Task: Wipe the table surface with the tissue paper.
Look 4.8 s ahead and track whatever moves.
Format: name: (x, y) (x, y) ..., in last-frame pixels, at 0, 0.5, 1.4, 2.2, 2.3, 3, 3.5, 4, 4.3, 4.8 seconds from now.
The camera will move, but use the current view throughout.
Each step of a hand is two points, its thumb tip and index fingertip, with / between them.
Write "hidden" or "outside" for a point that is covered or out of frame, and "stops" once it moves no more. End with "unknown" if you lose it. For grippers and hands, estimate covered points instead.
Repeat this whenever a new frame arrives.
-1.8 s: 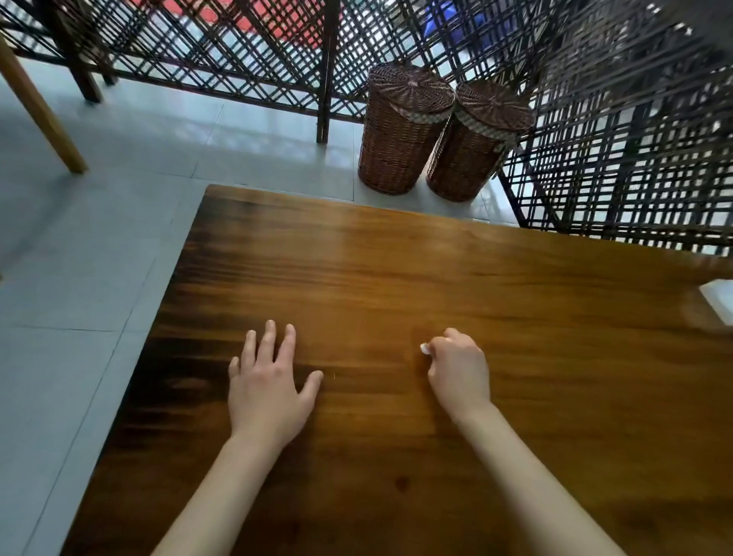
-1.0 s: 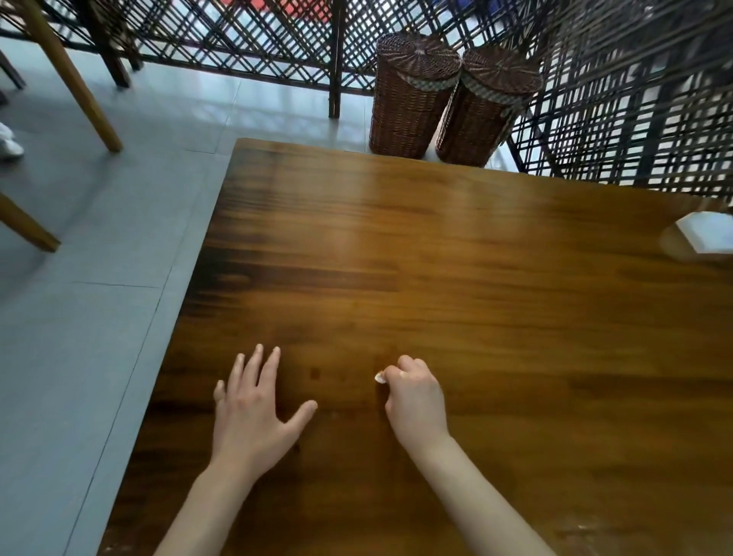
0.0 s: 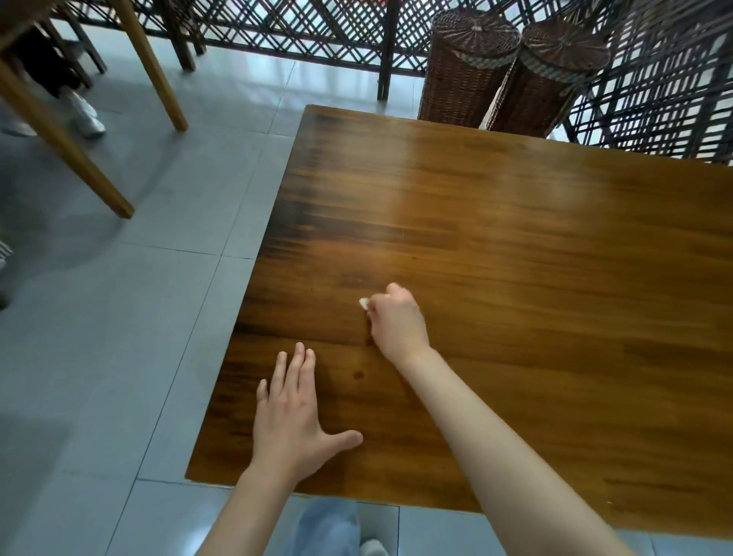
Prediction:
small crumpled stained tissue wad: (364, 304) (385, 362) (433, 334) (415, 253) (399, 267) (459, 347) stops
left hand: (367, 422)/(307, 340) (366, 422)/(309, 341) (368, 421)/(310, 341) (370, 417)/(310, 339) (371, 419)/(310, 339) (377, 401)/(316, 333) (481, 350)/(451, 287) (648, 340)/(610, 282) outside/(694, 285) outside/(711, 272)
right hand: (375, 300)/(371, 307) (398, 365)/(387, 362) (437, 330)/(429, 321) (421, 247)/(415, 244) (409, 260)/(399, 258) (473, 346)/(476, 302) (621, 372)/(637, 349) outside outside outside

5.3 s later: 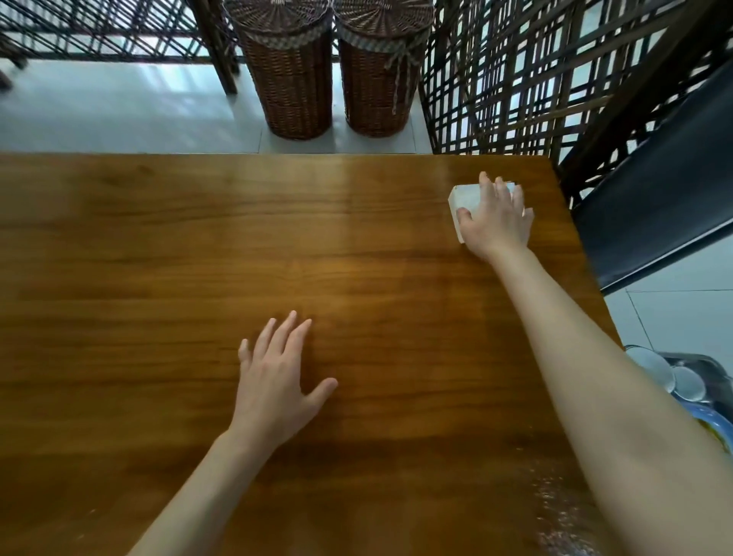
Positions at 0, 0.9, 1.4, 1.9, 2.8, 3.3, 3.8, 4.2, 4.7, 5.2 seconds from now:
white tissue sheet: hidden (520, 173) (480, 285) (415, 342) (285, 448) (114, 519) (90, 555) outside outside outside
left hand: (339, 369)/(309, 311) (340, 371)/(307, 314) (338, 384)/(308, 325) (330, 416)/(299, 352) (145, 518)/(121, 439) outside outside outside outside outside
right hand: (463, 207)/(481, 179) (555, 146)/(556, 141) (456, 247)/(474, 245) (411, 348)/(422, 323) (273, 471)/(275, 424) (105, 527)/(126, 498) outside outside outside outside

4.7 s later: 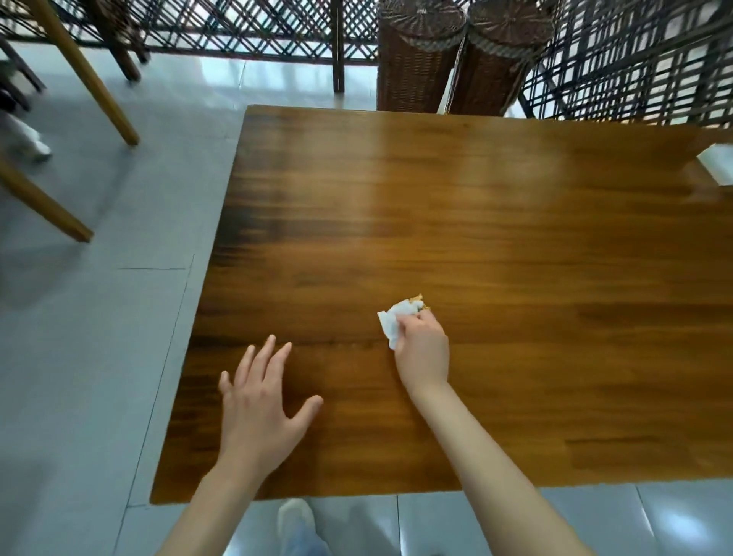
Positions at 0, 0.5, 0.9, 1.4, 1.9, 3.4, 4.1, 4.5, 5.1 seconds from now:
white tissue sheet: (395, 320) (345, 339) (324, 326) (334, 397) (348, 394) (396, 278) (425, 291) (373, 234) (358, 244)
left hand: (324, 390)/(291, 340) (312, 410)/(267, 319) (309, 426)/(269, 322) (314, 423)/(270, 334) (309, 420)/(266, 358) (332, 369)/(296, 306) (337, 317)/(313, 269) (348, 289)/(320, 249) (353, 277)/(324, 246)
right hand: (405, 328)/(398, 319) (356, 339)/(346, 334) (316, 335)/(321, 341) (321, 414)/(338, 427) (358, 402)/(354, 402) (401, 287)/(397, 290) (421, 293)/(416, 281) (378, 232)/(371, 220) (366, 238)/(359, 236)

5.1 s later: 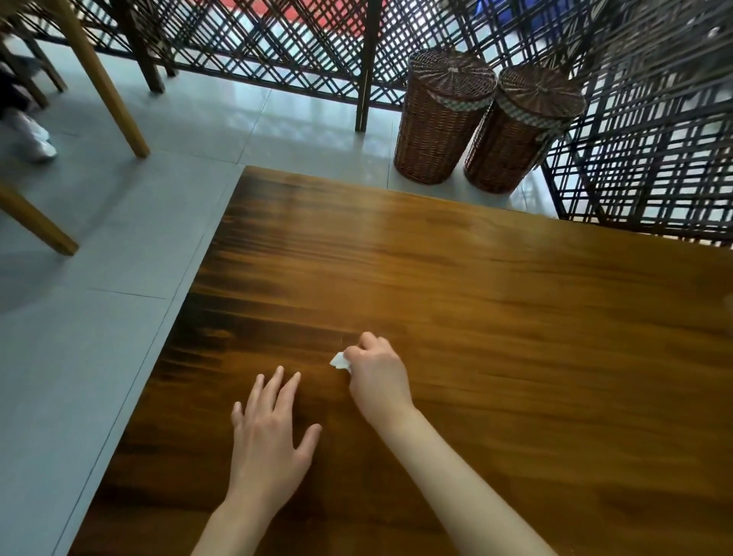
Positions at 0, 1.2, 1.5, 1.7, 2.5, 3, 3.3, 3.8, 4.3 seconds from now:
white tissue sheet: (340, 361) (396, 265) (376, 287) (365, 332) outside outside outside outside outside
left hand: (326, 412)/(297, 362) (385, 355)/(333, 297) (383, 356)/(332, 301) (384, 360)/(334, 304) outside/(340, 480) outside outside outside outside
right hand: (351, 356)/(343, 349) (411, 258)/(406, 255) (389, 279)/(382, 275) (375, 325)/(365, 317) outside outside outside outside outside

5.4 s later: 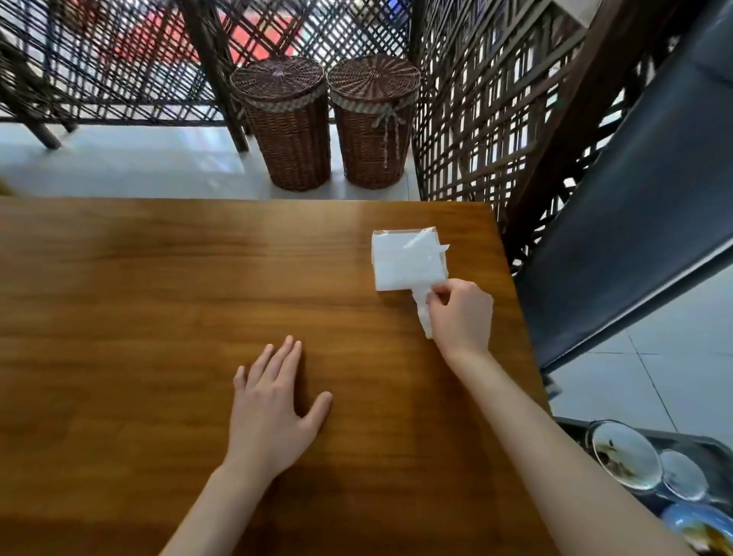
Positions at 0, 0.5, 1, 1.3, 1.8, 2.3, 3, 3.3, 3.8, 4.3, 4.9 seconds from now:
white tissue sheet: (424, 310) (346, 311) (459, 337) (414, 332) (458, 386) outside outside outside outside (468, 414) (346, 432)
left hand: (334, 381)/(299, 329) (333, 381)/(297, 328) (334, 381)/(298, 329) (333, 381)/(297, 330) (336, 451)/(303, 402) outside outside outside outside (331, 468)/(307, 411) (340, 466)/(311, 404)
right hand: (430, 287)/(431, 285) (352, 293)/(350, 292) (471, 314)/(469, 314) (425, 310)/(421, 306) (465, 364)/(459, 357) outside outside outside outside (482, 386)/(474, 387) (357, 423)/(349, 412)

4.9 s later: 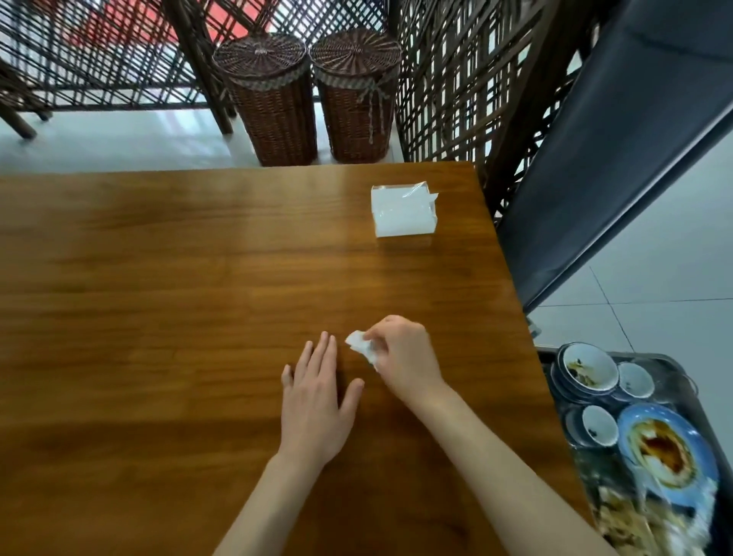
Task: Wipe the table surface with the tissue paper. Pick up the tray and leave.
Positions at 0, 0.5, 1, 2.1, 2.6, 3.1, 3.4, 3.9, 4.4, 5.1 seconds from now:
white tissue sheet: (362, 345) (345, 359) (380, 380) outside outside outside outside outside hidden hidden
left hand: (360, 368)/(331, 326) (341, 457)/(278, 378) (350, 516)/(273, 415) outside/(275, 550) outside outside outside outside/(638, 555) outside/(659, 553) outside/(659, 545)
right hand: (370, 337)/(363, 331) (356, 349)/(349, 344) (396, 378)/(385, 371) outside outside outside outside outside outside (717, 464)/(684, 395)

